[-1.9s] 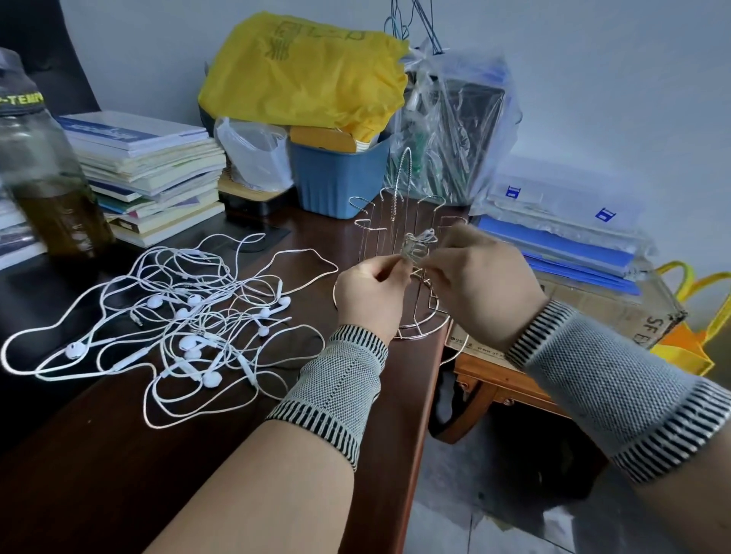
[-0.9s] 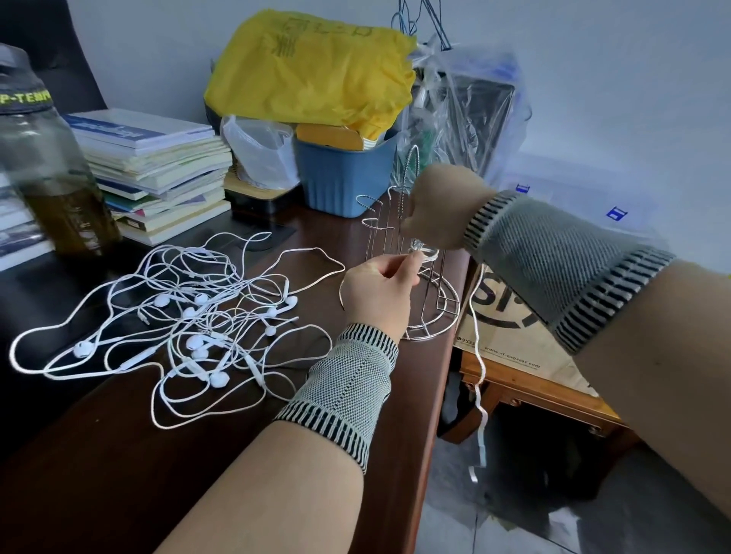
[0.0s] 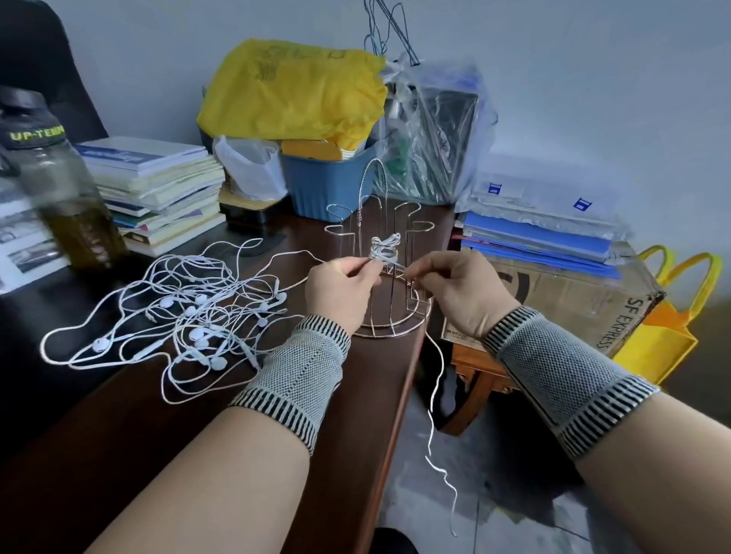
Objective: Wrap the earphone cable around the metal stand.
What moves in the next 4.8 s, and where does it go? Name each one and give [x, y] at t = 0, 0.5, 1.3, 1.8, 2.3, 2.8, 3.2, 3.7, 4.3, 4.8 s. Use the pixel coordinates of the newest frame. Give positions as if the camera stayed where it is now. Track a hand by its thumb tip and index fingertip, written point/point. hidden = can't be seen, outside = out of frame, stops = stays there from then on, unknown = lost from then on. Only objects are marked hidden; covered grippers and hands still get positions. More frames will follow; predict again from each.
white wired earphones: [386, 252] [380, 282] [382, 281] [387, 284] [377, 281] [364, 284] [366, 286] [365, 285] [367, 280] [378, 279]
left hand: [378, 256]/[385, 267] [355, 297]/[364, 293] [418, 311]/[401, 311] [388, 247]/[374, 269] [356, 232]/[337, 280] [344, 293]/[339, 309] [348, 312]/[358, 340] [356, 313]/[377, 319] [367, 345]/[356, 351] [351, 254]/[348, 278]
right hand: [428, 276]/[403, 277] [406, 294]/[407, 302] [406, 295]/[409, 303] [411, 272]/[410, 290] [408, 265]/[402, 289] [388, 284]/[388, 290] [367, 301]/[384, 287] [374, 290]/[380, 291] [366, 315]/[357, 307] [397, 270]/[391, 284]

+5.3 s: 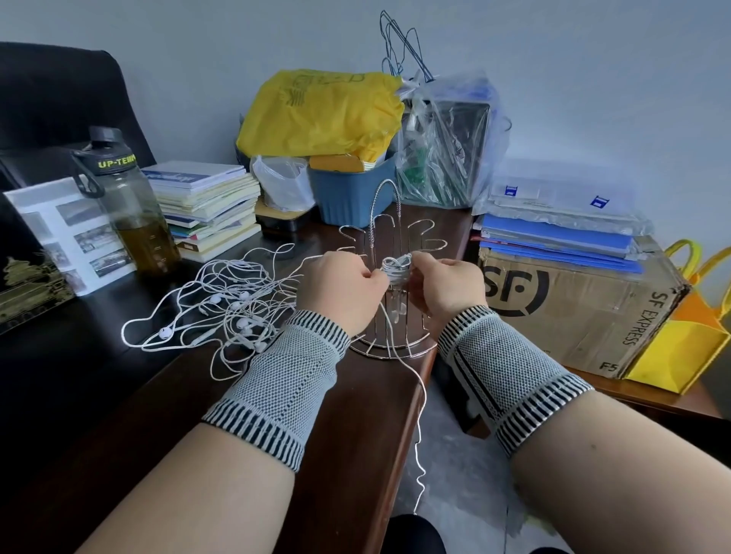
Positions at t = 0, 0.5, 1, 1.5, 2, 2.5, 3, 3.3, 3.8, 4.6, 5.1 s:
left hand: [374, 266]/[361, 300] [383, 305]/[389, 300] [368, 300]/[374, 303] [389, 234]/[393, 258] [370, 263]/[389, 293] [383, 288]/[387, 321] [385, 308]/[380, 322] [369, 273]/[367, 277] [375, 249]/[374, 283] [392, 292]/[379, 318] [387, 287]/[390, 301]
right hand: [408, 254]/[406, 280] [405, 300]/[389, 286] [404, 274]/[407, 279] [403, 265]/[405, 277] [411, 252]/[411, 272] [411, 285]/[411, 277] [390, 296]/[389, 287] [400, 278]/[402, 287] [420, 263]/[408, 282] [416, 284]/[420, 280] [398, 288]/[396, 283]

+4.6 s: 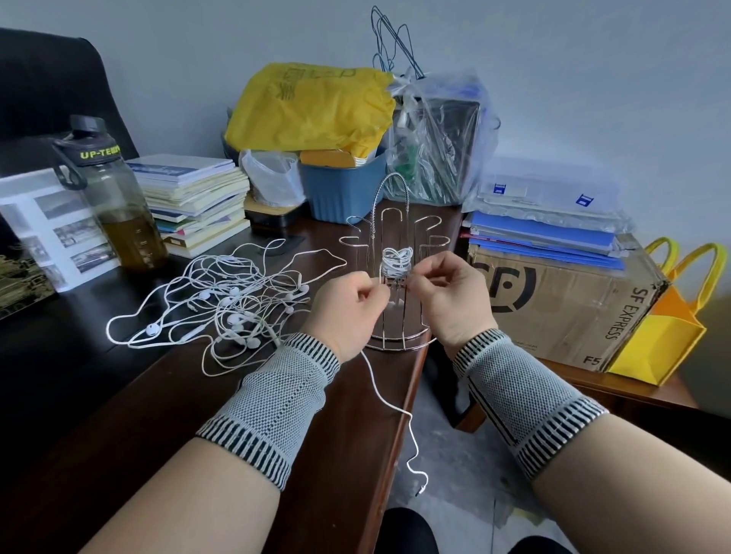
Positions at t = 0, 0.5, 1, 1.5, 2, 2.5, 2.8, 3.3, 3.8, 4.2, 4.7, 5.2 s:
left hand: [386, 286]/[373, 312] [381, 281]/[385, 295] [391, 225]/[381, 254] [383, 233]/[370, 274] [376, 252]/[370, 288] [390, 281]/[384, 300] [385, 292]/[387, 295] [392, 283]/[405, 276] [375, 257]/[380, 265] [380, 234]/[369, 275] [377, 278]/[374, 299] [384, 288]/[398, 278]
right hand: [410, 279]/[414, 274] [392, 282]/[390, 277] [410, 264]/[410, 274] [420, 250]/[416, 265] [417, 252]/[410, 268] [402, 279]/[413, 267] [407, 272]/[421, 271] [394, 286]/[392, 266] [404, 270]/[401, 277] [414, 254]/[407, 274] [414, 260]/[412, 273] [401, 295]/[390, 273]

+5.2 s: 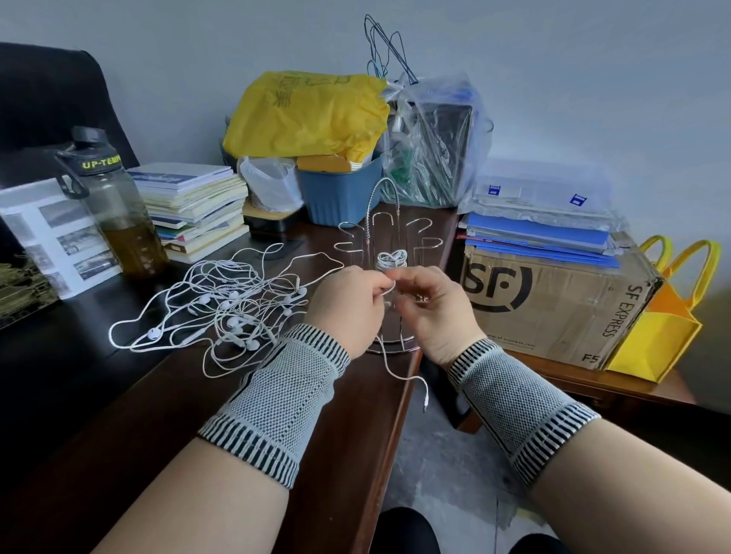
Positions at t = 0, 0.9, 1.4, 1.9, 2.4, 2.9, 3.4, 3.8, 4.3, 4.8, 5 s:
left hand: [379, 289]/[393, 279] [393, 236]/[386, 257] [378, 229]/[378, 266] [368, 266]/[371, 291] [394, 285]/[394, 297] [387, 279]/[400, 280] [389, 248]/[390, 263] [379, 242]/[372, 285] [383, 270]/[382, 299] [404, 296]/[407, 294] [382, 278]/[378, 301]
right hand: [395, 295]/[384, 274] [413, 258]/[409, 270] [414, 255]/[405, 277] [416, 252]/[411, 274] [410, 285]/[414, 278] [410, 293]/[391, 280] [412, 264]/[407, 273] [418, 251]/[412, 269] [416, 260]/[419, 270] [390, 275]/[393, 296] [398, 275]/[403, 289]

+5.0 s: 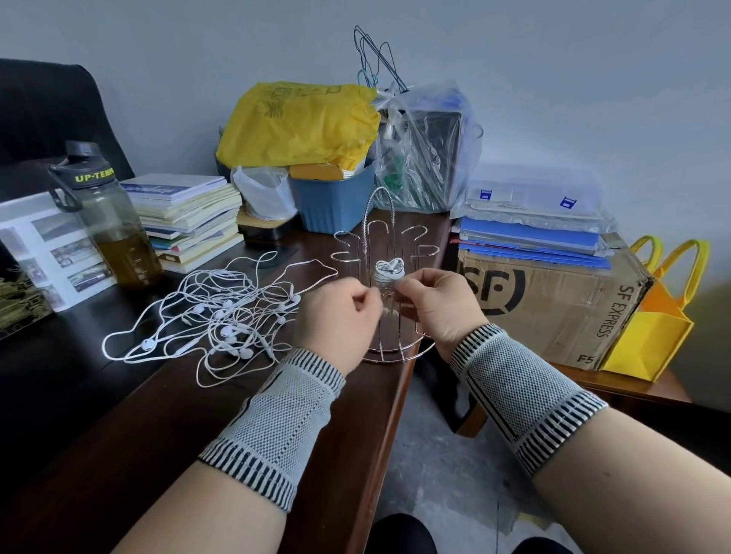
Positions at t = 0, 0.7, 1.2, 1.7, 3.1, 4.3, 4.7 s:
left hand: [373, 285]/[369, 307] [387, 275]/[384, 259] [387, 274]/[383, 268] [389, 274]/[384, 269] [385, 276]/[388, 268] stops
right hand: [389, 281]/[393, 294] [408, 272]/[405, 282] [424, 281]/[424, 291] [395, 237]/[405, 242] [396, 288]/[403, 294] [390, 278]/[389, 278] [391, 274]/[396, 277]

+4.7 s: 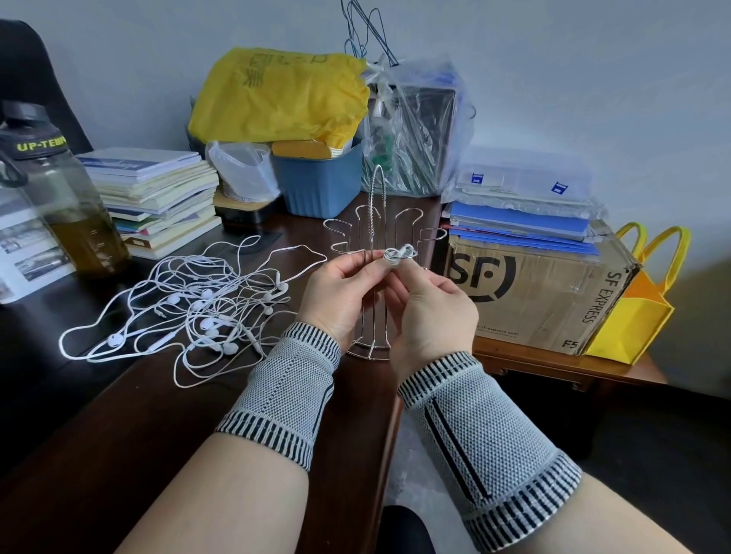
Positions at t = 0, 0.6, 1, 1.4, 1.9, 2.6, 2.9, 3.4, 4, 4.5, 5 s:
left hand: [390, 264]/[392, 258] [389, 265]/[393, 260] [385, 266]/[391, 261] [379, 267]/[387, 260] [385, 271]/[391, 263] [388, 273]/[393, 265] [387, 274]/[392, 264] [391, 281]/[394, 262] [402, 274]/[394, 262] stops
right hand: [395, 260]/[399, 263] [401, 267]/[398, 271] [387, 273]/[388, 272] [384, 274]/[388, 276] [391, 266]/[395, 274] [387, 274]/[420, 263] [388, 274]/[416, 258] [405, 267]/[413, 250] [422, 262]/[419, 251] [417, 254]/[416, 260] [421, 247]/[419, 258]

